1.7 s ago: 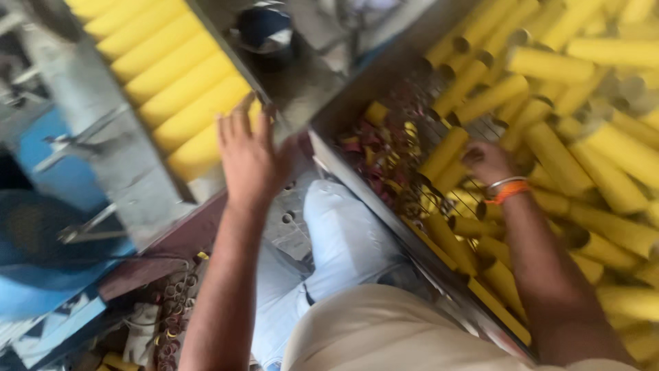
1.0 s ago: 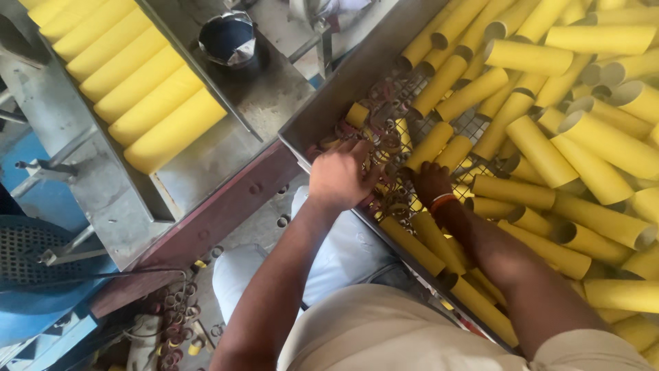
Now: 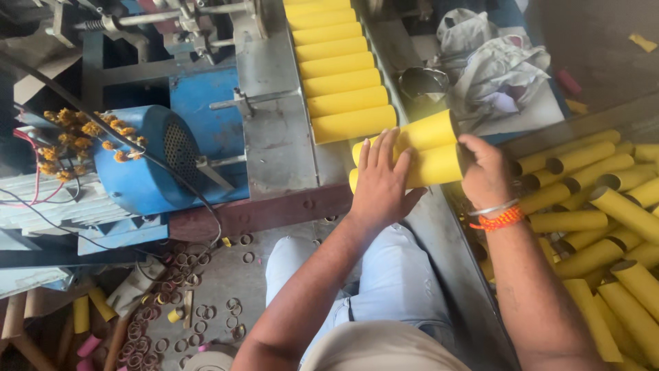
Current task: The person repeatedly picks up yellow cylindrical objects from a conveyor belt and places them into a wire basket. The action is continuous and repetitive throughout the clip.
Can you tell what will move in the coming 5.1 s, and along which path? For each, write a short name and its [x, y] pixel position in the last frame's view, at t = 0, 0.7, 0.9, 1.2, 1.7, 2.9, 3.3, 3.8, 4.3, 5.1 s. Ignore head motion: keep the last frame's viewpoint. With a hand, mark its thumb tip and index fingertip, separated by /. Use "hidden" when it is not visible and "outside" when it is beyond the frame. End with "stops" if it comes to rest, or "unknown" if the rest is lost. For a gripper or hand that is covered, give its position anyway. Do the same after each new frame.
pair of yellow tubes: [410, 153] [349, 143] [315, 40] stops
pair of yellow tubes: hidden hidden hidden [484, 224] [483, 232] [451, 142] [354, 132] [350, 135] [329, 98] [329, 98]
left hand: [425, 190]/[413, 147] [369, 168]/[362, 135] [408, 165]/[403, 134] [480, 221]/[481, 190] [478, 216]/[476, 196] [428, 192]/[424, 165] [370, 162]/[359, 121] [352, 169]/[358, 133] [464, 237]/[465, 216] [470, 240]/[468, 217]
right hand: [454, 153]/[455, 141] [466, 148]/[472, 130] [491, 213]/[500, 201] [471, 253]/[490, 240] [489, 242]/[503, 223] [501, 141]/[505, 127] [400, 122]/[389, 109] [492, 201]/[500, 190] [469, 260]/[491, 249] [516, 281]/[526, 282]

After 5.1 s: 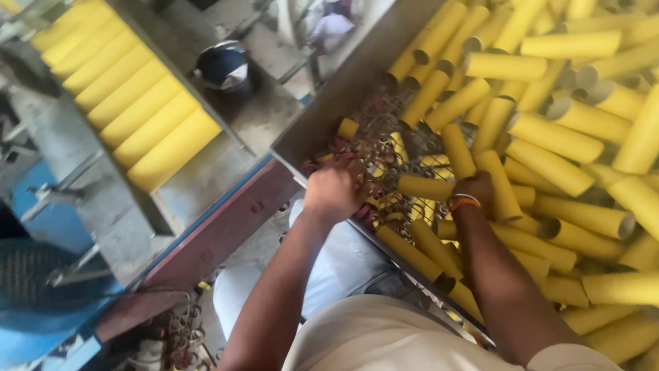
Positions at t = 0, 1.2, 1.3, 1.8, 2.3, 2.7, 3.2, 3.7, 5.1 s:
pair of yellow tubes: [438, 180] [225, 105] [205, 136] [199, 149] [111, 86] stops
pair of yellow tubes: hidden hidden hidden hidden [406, 163] [413, 174] [302, 158] [147, 192] [145, 139]
left hand: [371, 185]/[360, 163] [205, 170]/[151, 142] [214, 176]/[172, 142] [222, 178]/[191, 147] [369, 177]/[356, 152] [368, 178]/[356, 155] [362, 197]/[341, 148] [244, 177]/[206, 150] [364, 173]/[354, 160]
right hand: [463, 172]/[473, 168] [226, 86]/[206, 67] [201, 107]/[184, 96] [405, 113]/[405, 105] [407, 154]/[419, 132] [421, 158]/[431, 141] [444, 92]/[443, 74] [241, 108]/[226, 83] [416, 136]/[406, 124]

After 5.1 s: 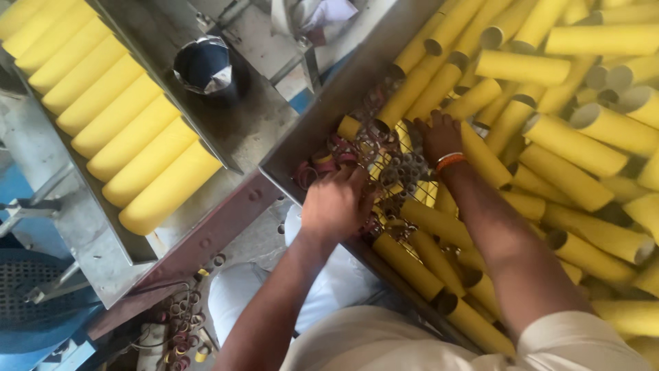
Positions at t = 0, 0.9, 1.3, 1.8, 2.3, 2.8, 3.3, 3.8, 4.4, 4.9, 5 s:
pair of yellow tubes: hidden [410, 153] [308, 175] [182, 180] [176, 186] [141, 165] stops
pair of yellow tubes: hidden hidden hidden hidden hidden hidden [430, 146] [427, 159] [225, 189] [184, 195] [190, 193]
left hand: [373, 192]/[362, 177] [376, 191]/[360, 162] [327, 241]/[274, 189] [220, 207]/[170, 177] [233, 205]/[196, 168] [355, 184]/[340, 170] [352, 181]/[338, 169] [353, 198]/[333, 165] [137, 267]/[93, 249] [212, 222]/[183, 185] [214, 223]/[184, 187]
right hand: [429, 136]/[418, 123] [452, 130]/[439, 123] [391, 135]/[383, 116] [228, 137]/[211, 132] [409, 139]/[410, 131] [392, 144]/[410, 115] [447, 150]/[447, 147] [488, 136]/[480, 131] [258, 152]/[253, 125] [245, 148]/[227, 136] [291, 141]/[282, 122]

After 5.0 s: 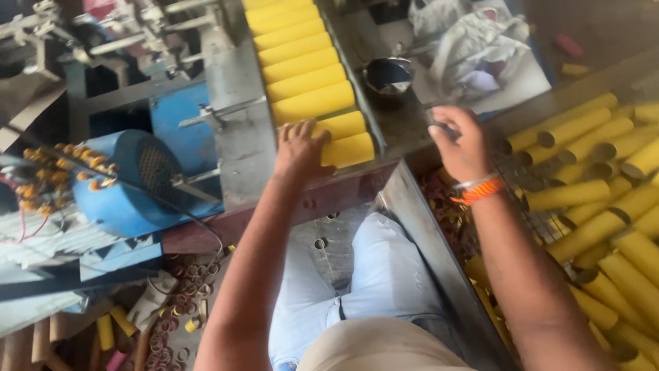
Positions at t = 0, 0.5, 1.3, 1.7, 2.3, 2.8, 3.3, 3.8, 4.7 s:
pair of yellow tubes: [332, 139] [308, 101] [308, 101] [308, 101] [308, 101] [308, 101] [308, 101] [308, 101] hidden
pair of yellow tubes: hidden hidden [477, 206] [483, 198] [472, 144] [319, 137] [326, 135] [309, 101] [309, 101]
pair of yellow tubes: hidden hidden hidden hidden hidden hidden [490, 279] [482, 274] [414, 179]
left hand: [333, 171]/[326, 134] [461, 211]/[467, 187] [469, 218]/[467, 197] [468, 220]/[465, 197] [463, 202]/[456, 145] [324, 170]/[307, 130] [317, 168]/[309, 128] [464, 225]/[458, 198] [418, 215]/[418, 177]
right hand: [433, 132]/[436, 114] [466, 245]/[475, 229] [490, 211]/[482, 215] [483, 208]/[489, 210] [525, 148]/[541, 117] [359, 128]/[366, 110] [532, 233]/[540, 225] [493, 255]/[504, 244] [481, 168]/[485, 156]

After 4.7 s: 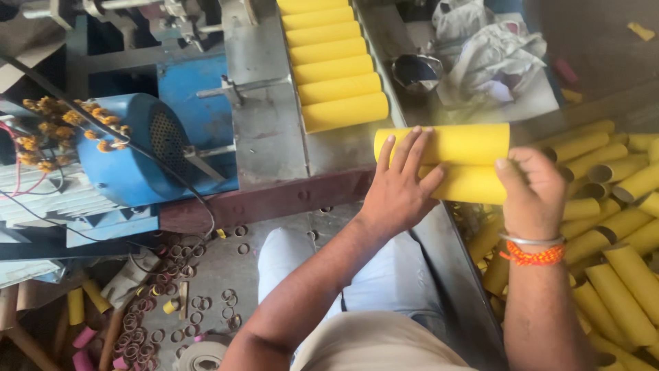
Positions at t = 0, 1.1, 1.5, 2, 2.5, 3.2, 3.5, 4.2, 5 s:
pair of yellow tubes: [448, 162] [344, 128] [338, 97] stops
pair of yellow tubes: hidden hidden [480, 243] [465, 248] [497, 244] [460, 157] [385, 134] [345, 126] [327, 89]
left hand: [438, 201]/[445, 164] [344, 160]/[347, 120] [453, 195]/[459, 162] [469, 211]/[461, 198] [472, 223]/[451, 219] [422, 222]/[426, 202] [387, 175]/[385, 140] [334, 151]/[333, 122] [484, 217]/[487, 198]
right hand: [502, 164]/[507, 154] [467, 137]/[475, 128] [494, 244]/[503, 238] [475, 237]/[480, 219] [522, 239]/[525, 230] [522, 153]/[528, 145] [429, 118]/[432, 104] [495, 174]/[497, 164] [439, 272]/[431, 259]

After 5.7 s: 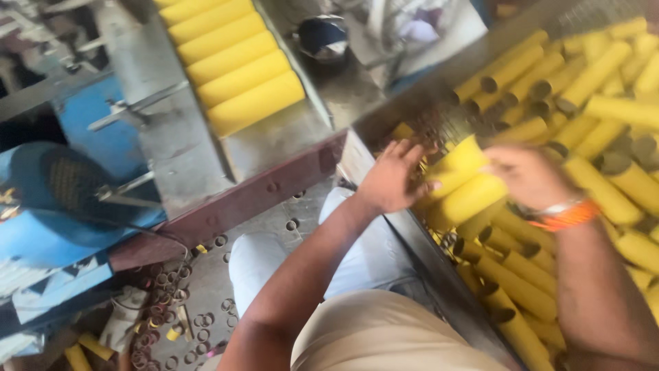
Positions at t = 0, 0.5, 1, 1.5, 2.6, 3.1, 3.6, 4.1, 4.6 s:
pair of yellow tubes: [463, 183] [318, 123] [263, 120] [240, 91] stops
pair of yellow tubes: hidden hidden hidden hidden [465, 190] [431, 141] [272, 125] [267, 129] [250, 125]
left hand: [437, 184]/[431, 145] [346, 153]/[332, 118] [290, 145]/[267, 109] [361, 150]/[352, 112] [429, 183]/[419, 163] [410, 199]/[399, 142] [309, 153]/[280, 112] [284, 165]/[261, 119] [423, 194]/[423, 172]
right hand: [483, 171]/[481, 162] [376, 91]/[376, 76] [312, 76]/[309, 66] [448, 215]/[451, 204] [469, 192]/[479, 186] [509, 127]/[515, 105] [316, 97]/[310, 81] [424, 126]/[425, 120] [451, 192]/[455, 181]

